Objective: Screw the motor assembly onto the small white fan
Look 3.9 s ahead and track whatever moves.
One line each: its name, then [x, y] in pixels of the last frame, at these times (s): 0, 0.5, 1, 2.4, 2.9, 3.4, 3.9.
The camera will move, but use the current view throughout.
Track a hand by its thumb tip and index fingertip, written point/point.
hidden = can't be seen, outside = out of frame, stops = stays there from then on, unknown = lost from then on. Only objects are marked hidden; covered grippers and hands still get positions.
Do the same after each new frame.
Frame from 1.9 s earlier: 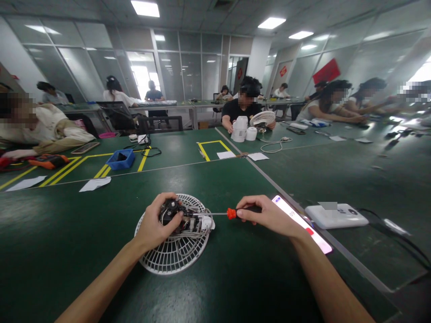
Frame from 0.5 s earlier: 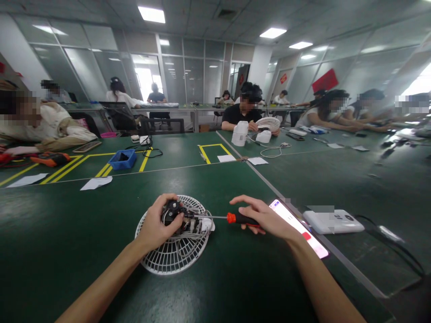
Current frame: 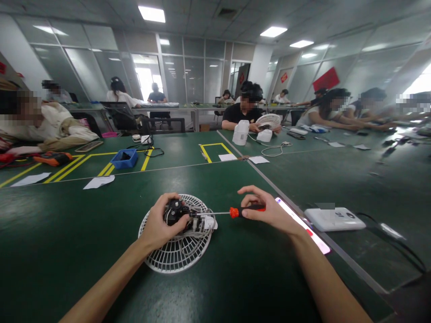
right hand: [240, 213]/[238, 195] [238, 208]/[235, 205] [237, 205]/[234, 206] [242, 209]/[239, 206] [243, 213]/[240, 205] [240, 207]/[236, 207] [239, 211]/[236, 206]

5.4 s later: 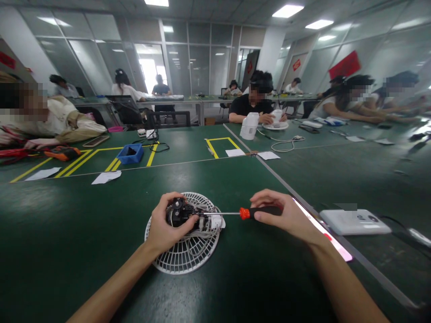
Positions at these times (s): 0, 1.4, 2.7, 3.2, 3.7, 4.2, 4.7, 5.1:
white fan grille with motor assembly: [185, 231] [184, 232] [171, 236] stops
red and black screwdriver: [245, 214] [245, 216] [228, 217] [227, 219] [228, 214] stops
left hand: [193, 216]/[183, 198] [187, 212]/[181, 198] [175, 216]/[162, 200] [176, 217]/[164, 201] [176, 217]/[163, 201] [177, 218]/[164, 201] stops
right hand: [252, 216]/[251, 203] [253, 207]/[246, 207] [237, 219]/[243, 211] [237, 213]/[235, 210] [238, 221]/[244, 210] [242, 212]/[239, 200] [240, 208]/[243, 210] [240, 207]/[243, 209]

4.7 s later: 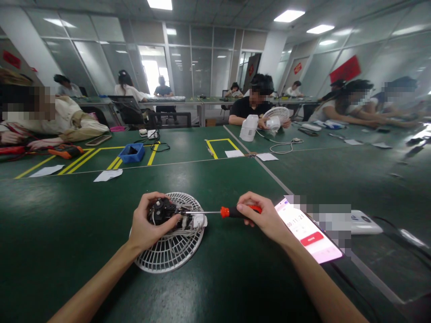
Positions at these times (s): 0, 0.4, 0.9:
red and black screwdriver: [226, 212] [227, 212] [234, 206]
right hand: [237, 206]/[240, 207] [236, 205]/[240, 207] [244, 199]/[246, 199]

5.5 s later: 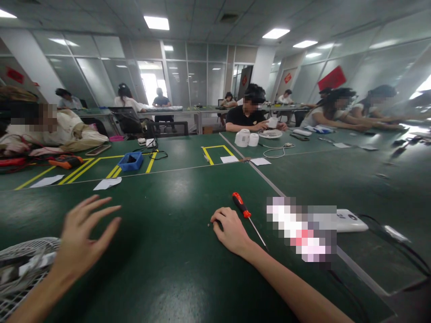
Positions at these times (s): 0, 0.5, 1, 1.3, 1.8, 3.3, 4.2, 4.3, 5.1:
white fan grille with motor assembly: [22, 274] [70, 253] [109, 236] [165, 222] [194, 222] [190, 211] stops
right hand: [215, 223]/[210, 224] [210, 227]/[208, 226] [209, 227]/[207, 226] [217, 213]/[216, 216] [232, 201]/[232, 206] [196, 245]/[194, 248] [198, 247]/[200, 257] [199, 246]/[196, 256] [199, 247]/[194, 248]

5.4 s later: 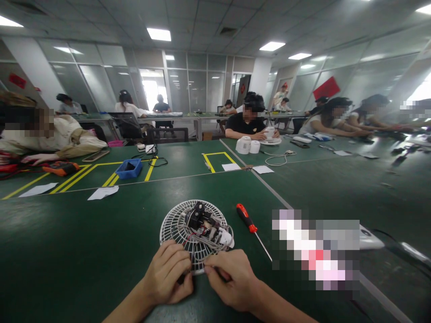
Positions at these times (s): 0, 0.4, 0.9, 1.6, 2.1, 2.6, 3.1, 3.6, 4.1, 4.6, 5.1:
red and black screwdriver: [253, 228] [248, 217] [247, 220] [236, 227] [231, 231] [232, 229] [228, 229] [226, 226] [228, 230] [227, 229] [225, 223]
left hand: [186, 266]/[191, 269] [184, 268]/[190, 271] [189, 264]/[191, 266] [191, 260]/[189, 264] [192, 258]/[189, 263] [190, 252]/[188, 255] [185, 249]/[184, 251] [185, 247]/[187, 247] [182, 251]/[188, 250] [179, 249]/[186, 248] [176, 222]/[163, 197]
right hand: [208, 269]/[202, 273] [243, 214]/[243, 205] [244, 222]/[243, 210] [243, 217]/[250, 205] [237, 221]/[246, 209] [237, 218]/[249, 212] [233, 221]/[245, 213] [234, 224]/[243, 210] [233, 221]/[244, 216] [240, 214]/[242, 216] [243, 237]/[242, 221]

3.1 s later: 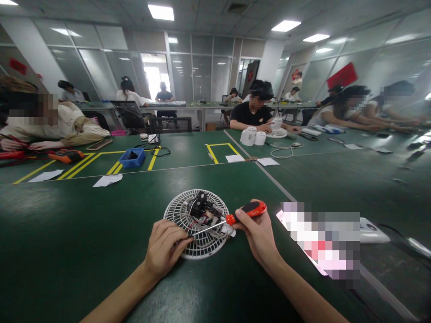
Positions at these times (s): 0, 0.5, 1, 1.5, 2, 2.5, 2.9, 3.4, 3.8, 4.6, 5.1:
red and black screwdriver: [231, 219] [230, 216] [232, 219] [230, 218] [228, 213] [236, 215] [240, 216] [240, 214] [240, 215] [240, 216] [240, 219]
left hand: [188, 236]/[187, 237] [188, 234]/[191, 234] [185, 237]/[192, 237] [183, 236]/[189, 235] [180, 210]/[166, 185] [194, 201]/[189, 182] [210, 191]/[205, 186] [211, 186]/[206, 186] [211, 187]/[202, 194] [207, 184]/[206, 187] [204, 188]/[204, 191]
right hand: [236, 210]/[249, 203] [238, 214]/[247, 201] [237, 211]/[248, 207] [245, 204]/[246, 206] [246, 227]/[246, 212] [248, 214]/[249, 216] [247, 213]/[242, 223] [243, 220]/[238, 218] [243, 214]/[238, 212] [241, 210]/[239, 219] [244, 210]/[239, 216]

